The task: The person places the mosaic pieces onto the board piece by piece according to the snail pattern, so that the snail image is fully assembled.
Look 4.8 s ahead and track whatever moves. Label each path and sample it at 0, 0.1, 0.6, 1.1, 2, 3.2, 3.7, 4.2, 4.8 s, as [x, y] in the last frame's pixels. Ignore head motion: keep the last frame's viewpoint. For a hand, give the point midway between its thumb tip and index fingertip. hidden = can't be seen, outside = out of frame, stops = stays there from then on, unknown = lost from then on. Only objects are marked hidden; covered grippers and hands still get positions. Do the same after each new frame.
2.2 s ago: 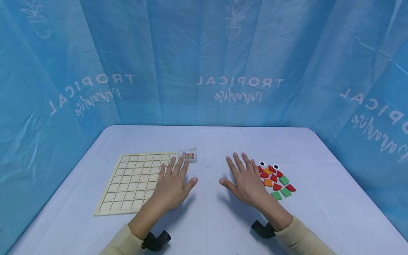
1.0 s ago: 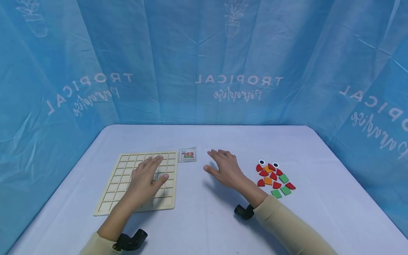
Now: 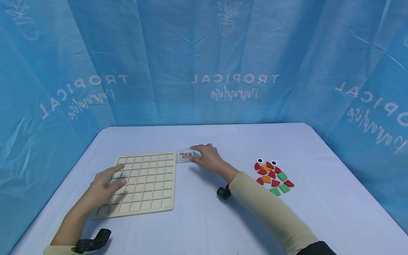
wooden grid board: [137, 183] [137, 183] [137, 183] [137, 184] [147, 184] [201, 182] [211, 181] stops
snail pattern card: [186, 156] [186, 156] [185, 156] [185, 156] [197, 156] [237, 157] [245, 156] stops
left hand: [122, 171] [119, 172] [110, 175] [110, 179] [119, 183] [170, 179] [180, 177] [179, 177] [178, 179]
right hand: [186, 152] [185, 152] [182, 152] [181, 154] [194, 156] [235, 157] [242, 156] [246, 151] [268, 161]

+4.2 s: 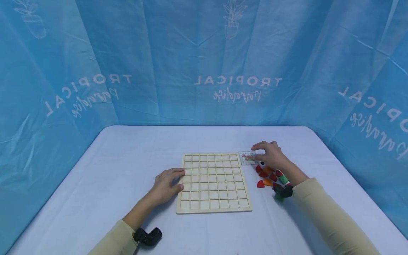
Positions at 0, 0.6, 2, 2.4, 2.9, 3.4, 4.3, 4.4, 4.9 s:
red quarter-circle piece: [279, 173] [279, 173] [279, 173] [280, 172] [280, 172] [260, 169] [230, 167] stops
right hand: [247, 153] [269, 164] [277, 174] [273, 172] [273, 173] [256, 169] [224, 168] stops

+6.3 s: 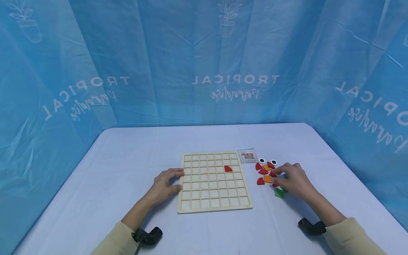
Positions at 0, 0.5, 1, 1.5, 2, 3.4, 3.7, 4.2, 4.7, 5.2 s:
red quarter-circle piece: [275, 185] [275, 185] [276, 183] [274, 181] [253, 174] [229, 174] stops
right hand: [266, 177] [269, 183] [268, 184] [267, 182] [245, 175] [223, 175] [227, 172] [252, 176] [262, 180] [265, 181]

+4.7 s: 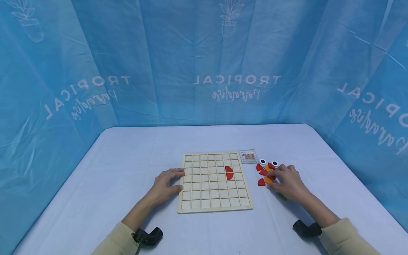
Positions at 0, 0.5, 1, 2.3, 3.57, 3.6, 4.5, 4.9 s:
orange square piece: [268, 180] [271, 182] [259, 174] [222, 167] stops
right hand: [262, 181] [266, 182] [253, 174] [217, 167] [240, 165] [242, 165] [263, 167] [263, 167]

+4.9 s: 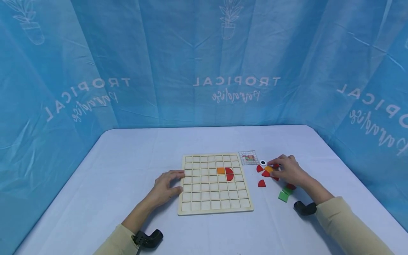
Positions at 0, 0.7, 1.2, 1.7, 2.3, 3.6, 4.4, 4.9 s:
orange square piece: [268, 169] [270, 170] [269, 168] [269, 168] [245, 166] [222, 177] stops
red quarter-circle piece: [266, 174] [270, 176] [274, 178] [277, 178] hidden [278, 177] stops
red quarter-circle piece: [275, 178] [279, 177] hidden hidden hidden [286, 178] stops
right hand: [263, 169] [263, 167] [263, 168] [265, 168] [242, 165] [218, 177] [232, 168] [252, 167]

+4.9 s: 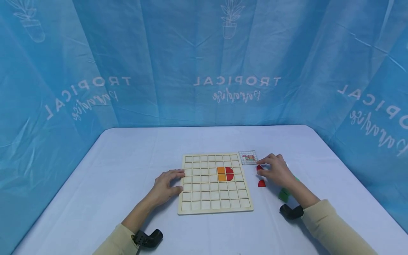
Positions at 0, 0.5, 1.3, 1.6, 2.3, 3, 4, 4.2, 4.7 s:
red quarter-circle piece: [259, 168] [259, 169] [255, 167] [240, 165] [213, 166] [212, 170] stops
right hand: [252, 167] [255, 169] [252, 166] [237, 166] [210, 166] [209, 170] [212, 167] [221, 163] [252, 166]

